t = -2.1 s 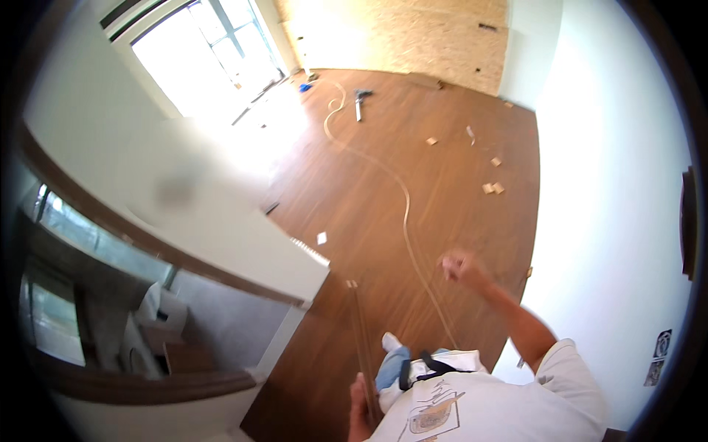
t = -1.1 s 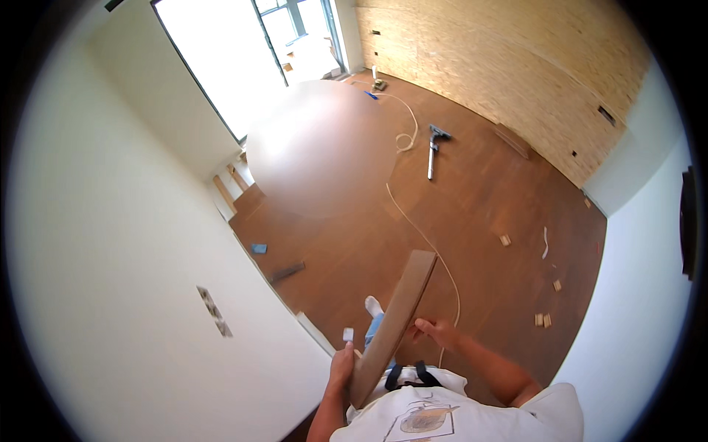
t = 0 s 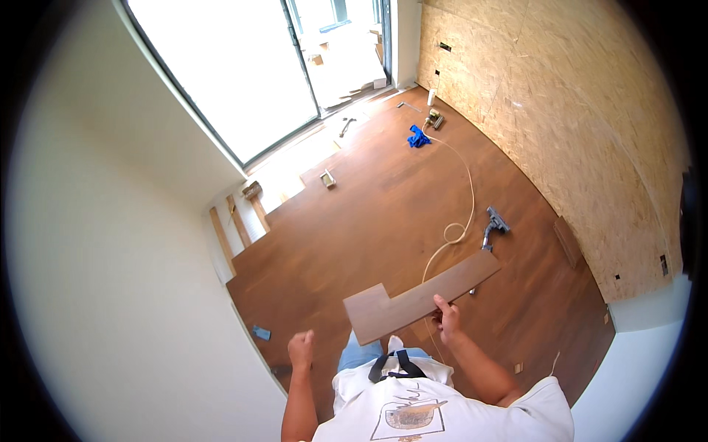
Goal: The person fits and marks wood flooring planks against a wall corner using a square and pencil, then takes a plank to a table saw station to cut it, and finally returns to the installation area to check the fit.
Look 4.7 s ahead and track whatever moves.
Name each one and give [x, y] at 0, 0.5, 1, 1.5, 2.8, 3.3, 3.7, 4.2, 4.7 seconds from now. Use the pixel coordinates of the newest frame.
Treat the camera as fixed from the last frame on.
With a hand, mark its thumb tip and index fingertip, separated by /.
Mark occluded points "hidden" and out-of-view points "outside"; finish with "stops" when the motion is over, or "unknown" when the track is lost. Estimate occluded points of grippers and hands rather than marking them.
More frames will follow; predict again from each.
notched brown wood flooring plank: [418, 302] [435, 221] [423, 142] [402, 94] [393, 70] [394, 96] stops
left hand: [314, 334]/[313, 339] [327, 257]/[334, 269] [332, 190]/[331, 197] [332, 132]/[336, 139] [374, 69]/[373, 72] [379, 98]/[378, 101] [381, 103]/[380, 105] stops
right hand: [437, 297]/[437, 305] [445, 220]/[442, 224] [437, 140]/[433, 143] [412, 90]/[411, 93] [400, 70]/[400, 73] [398, 96]/[397, 99] [399, 97]/[400, 102] stops

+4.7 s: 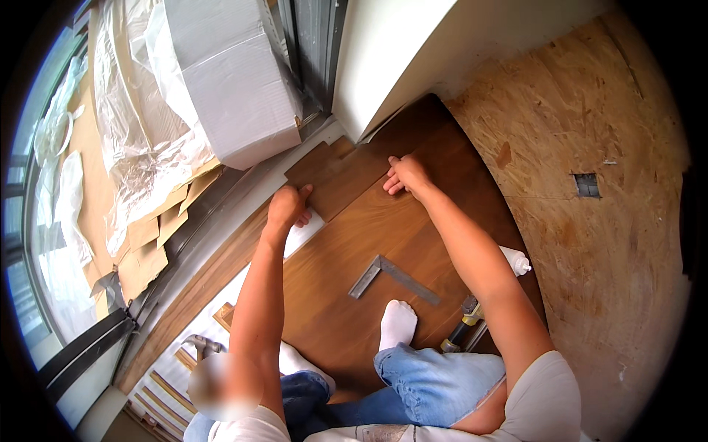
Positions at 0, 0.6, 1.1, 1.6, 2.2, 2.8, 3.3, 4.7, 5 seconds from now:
notched brown wood flooring plank: [363, 166] [361, 166] [368, 166] [367, 162] [365, 164] [375, 155] stops
left hand: [312, 184]/[306, 213] [317, 183]/[311, 200] [320, 177]/[316, 192] [313, 176]/[314, 194] [315, 176]/[315, 197] [312, 178]/[314, 193] [321, 183]/[319, 199] stops
right hand: [392, 156]/[391, 174] [385, 149]/[385, 142] [398, 146]/[385, 129] [393, 138]/[383, 126] [393, 148]/[386, 132] [407, 215]/[412, 209] [407, 214]/[413, 209] [413, 161]/[418, 139] [416, 161]/[421, 138]

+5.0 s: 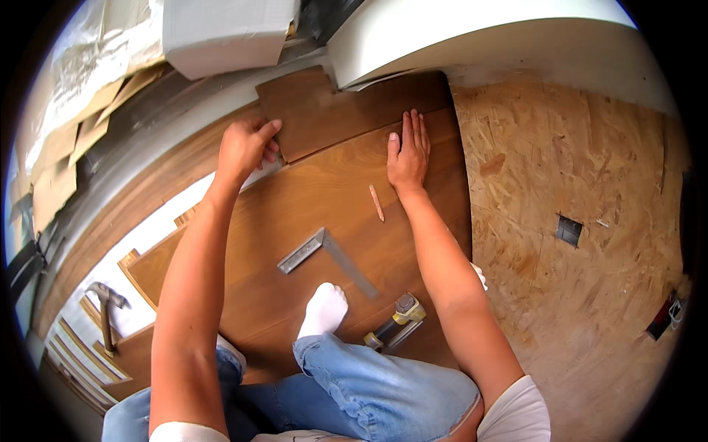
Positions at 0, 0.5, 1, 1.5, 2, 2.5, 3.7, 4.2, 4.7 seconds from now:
notched brown wood flooring plank: [354, 112] [339, 115] [327, 116] [339, 114] [346, 114] stops
left hand: [278, 122]/[273, 139] [282, 120]/[268, 133] [290, 122]/[274, 137] [300, 126]/[281, 136] [294, 126]/[282, 142] [292, 122]/[279, 139] [283, 121]/[274, 141] [281, 116]/[275, 140] [281, 113]/[274, 135]

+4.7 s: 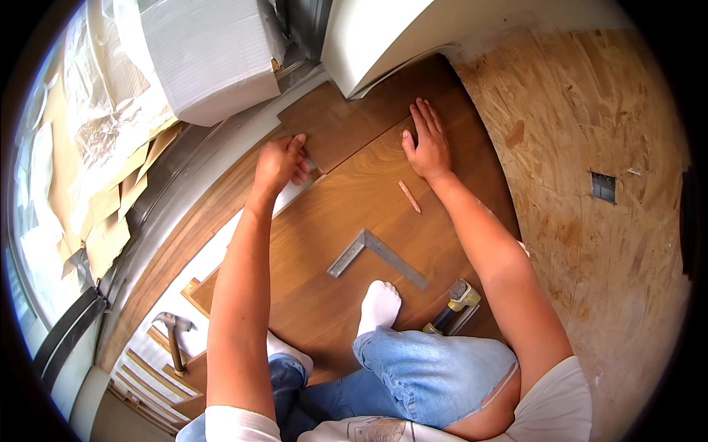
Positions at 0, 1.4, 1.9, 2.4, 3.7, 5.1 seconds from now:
left hand: [303, 134]/[303, 155] [311, 149]/[300, 162] [311, 149]/[301, 164] [315, 152]/[303, 164] [307, 139]/[304, 161] [308, 137]/[307, 157]
right hand: [406, 133]/[414, 107] [410, 81]/[413, 67] [408, 76]/[411, 62] [382, 101]/[380, 89] [379, 96]/[381, 86] [375, 103]/[381, 85]

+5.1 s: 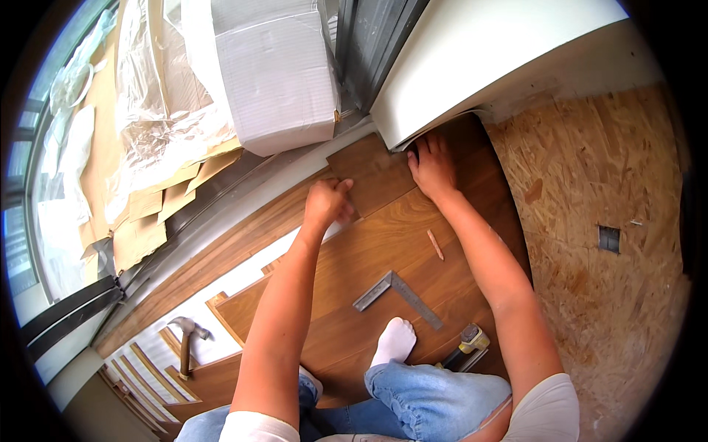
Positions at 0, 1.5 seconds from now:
left hand: [349, 180]/[346, 197] [342, 184]/[334, 187]
right hand: [411, 154]/[418, 137] [449, 157]/[450, 152]

